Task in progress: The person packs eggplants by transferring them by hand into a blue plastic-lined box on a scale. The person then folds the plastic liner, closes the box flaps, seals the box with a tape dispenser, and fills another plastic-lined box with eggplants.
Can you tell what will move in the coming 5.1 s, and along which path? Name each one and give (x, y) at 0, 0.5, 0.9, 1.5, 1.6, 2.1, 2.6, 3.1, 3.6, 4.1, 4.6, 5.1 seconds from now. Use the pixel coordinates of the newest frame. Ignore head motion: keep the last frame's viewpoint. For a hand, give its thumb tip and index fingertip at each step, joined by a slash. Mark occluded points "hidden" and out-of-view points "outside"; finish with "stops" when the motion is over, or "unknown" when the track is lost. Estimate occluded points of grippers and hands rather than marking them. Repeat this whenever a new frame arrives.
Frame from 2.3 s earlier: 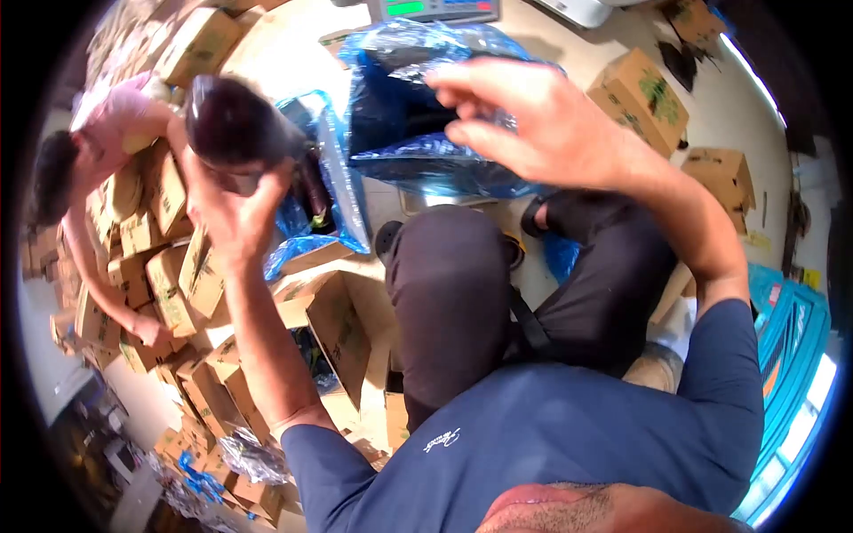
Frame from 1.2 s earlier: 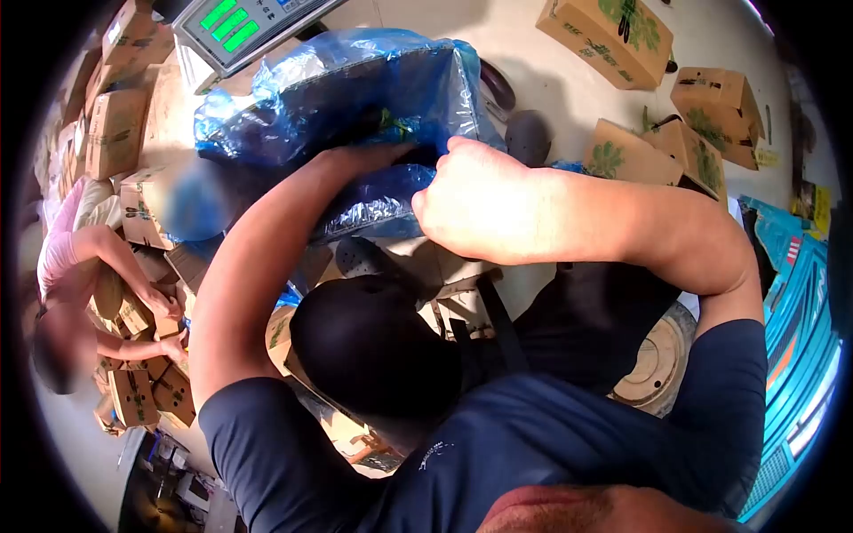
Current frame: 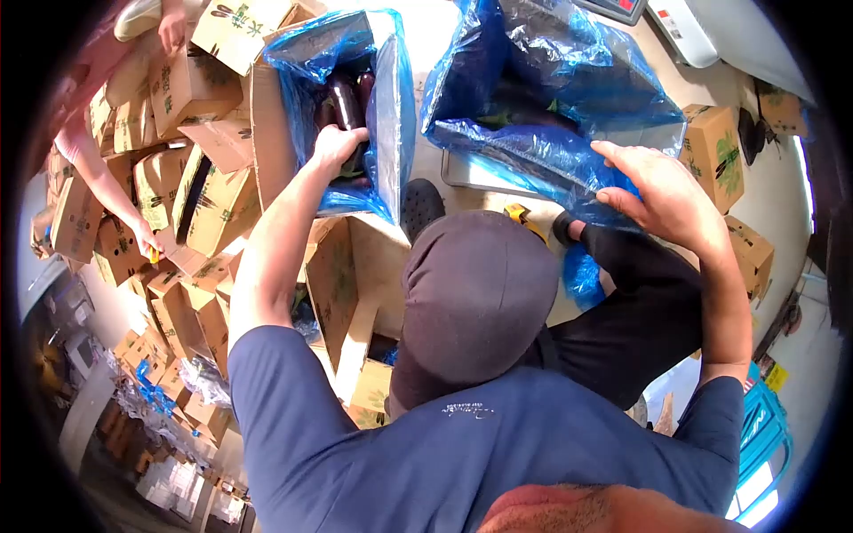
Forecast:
long glossy eggplant: (345, 107) (340, 112) (357, 108) (245, 124) (229, 108) (696, 133) (722, 108) (587, 146) (549, 119) stops
long dark eggplant: (325, 115) (331, 113) (335, 111) (292, 75) (295, 45) (691, 58) (691, 41) (599, 135) (555, 107) (559, 106) (566, 105) (576, 103)
left hand: (369, 133)/(354, 135) (371, 136)/(364, 126) (364, 114)/(371, 117) (286, 170)/(278, 113) (297, 188)/(276, 100) (646, 242)/(692, 102) (726, 196)/(705, 58) (614, 168)/(592, 144) (548, 136)/(578, 140) (555, 107)/(584, 108) (621, 121)/(617, 110) (332, 131)/(331, 133)
right hand: (610, 196)/(602, 145) (616, 194)/(608, 147) (616, 196)/(609, 148) (614, 192)/(612, 139) (612, 184)/(611, 126) (737, 122)/(695, 95) (742, 136)/(725, 102) (627, 249)/(629, 234) (626, 259)/(628, 230) (634, 263)/(635, 248) (633, 237)/(635, 229) (636, 199)/(633, 155)

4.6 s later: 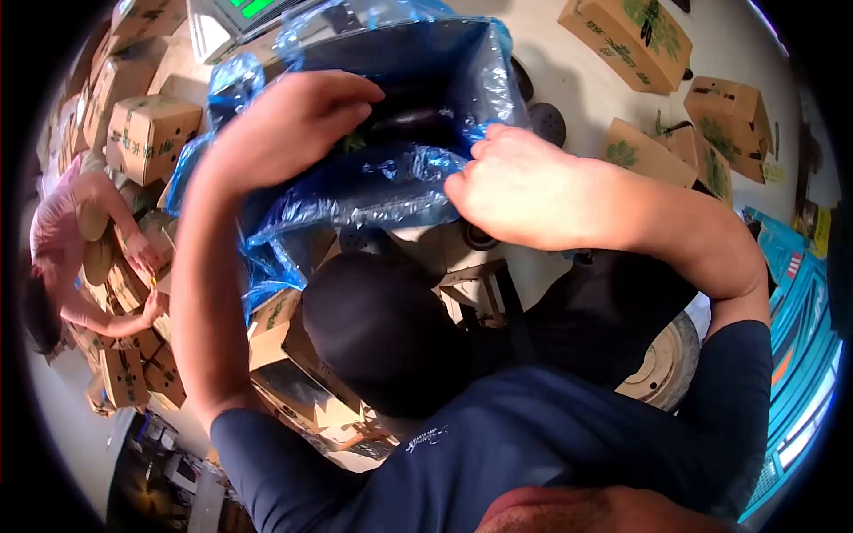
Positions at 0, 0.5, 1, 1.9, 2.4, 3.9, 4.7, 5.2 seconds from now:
long dark eggplant: (340, 124) (292, 152) hidden hidden hidden hidden hidden hidden
straight purple eggplant: hidden hidden (261, 232) (264, 232) (255, 245) (64, 399) (129, 322) (194, 383)
thick curved eggplant: hidden hidden (274, 230) (277, 227) (267, 239) (251, 432) hidden (120, 284)
left hand: (362, 111)/(371, 93) (251, 231)/(253, 231) (257, 207)/(238, 197) (264, 214)/(261, 196) (258, 220)/(251, 213) (268, 379)/(214, 280) (99, 334)/(116, 171) (194, 392)/(174, 187)
right hand: (489, 209)/(490, 197) (400, 199)/(359, 158) (331, 197)/(290, 175) (338, 188)/(305, 160) (342, 191)/(310, 163) (430, 481)/(179, 191) (805, 283)/(582, 50) (295, 366)/(198, 91)

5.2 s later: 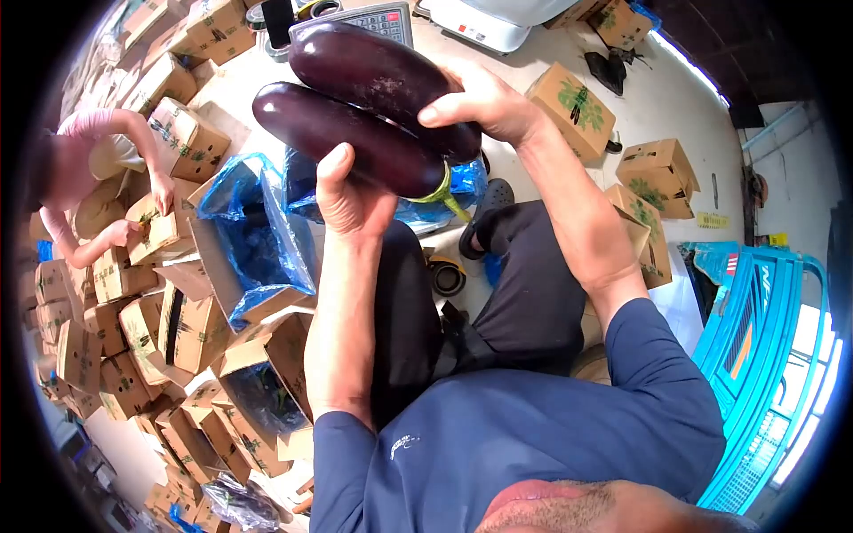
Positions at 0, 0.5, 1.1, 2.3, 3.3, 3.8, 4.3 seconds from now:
straight purple eggplant: (349, 140) (338, 125) (462, 83) (362, 190) (367, 177) stops
thick curved eggplant: (382, 80) (357, 59) (541, 45) (367, 168) (383, 159) stops
short plump eggplant: hidden hidden hidden hidden hidden (258, 242) (200, 220)
left hand: (342, 146)/(359, 94) (343, 119)/(358, 79) (356, 153)/(370, 142) (318, 216)/(327, 201) (299, 296)/(305, 288) (257, 267)/(268, 230) (176, 241)/(192, 191)
right hand: (421, 122)/(385, 70) (396, 171)/(448, 39) (518, 122)/(577, 31) (401, 165)/(392, 136) (395, 187)/(369, 143) (396, 172)/(373, 135) (366, 175)/(353, 144)

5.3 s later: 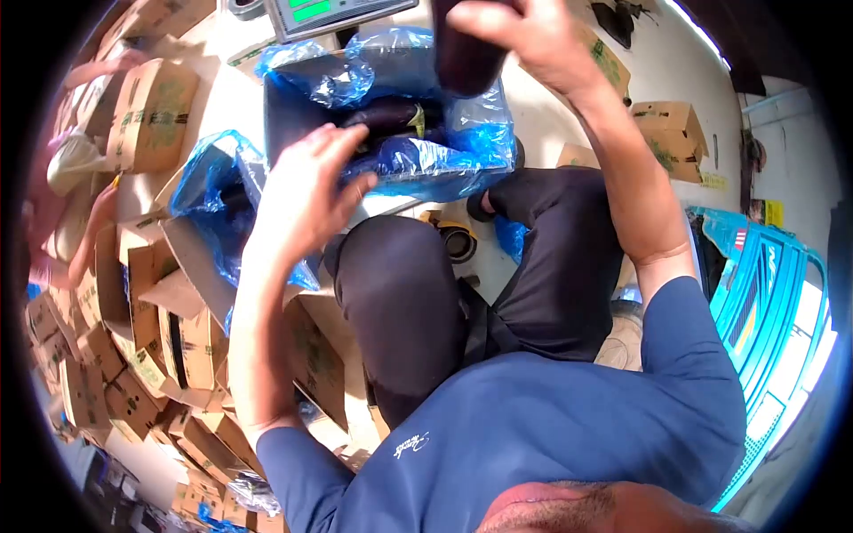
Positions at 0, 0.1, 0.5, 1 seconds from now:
short plump eggplant: (469, 40) (422, 46) (411, 119) (390, 136)
left hand: (362, 175)/(357, 127) (371, 189)/(381, 147) (340, 215)/(356, 196) (304, 226)/(321, 196)
right hand: (459, 9)/outside (425, 80)/(414, 23) (432, 129)/(415, 103) (414, 150)/(413, 127)

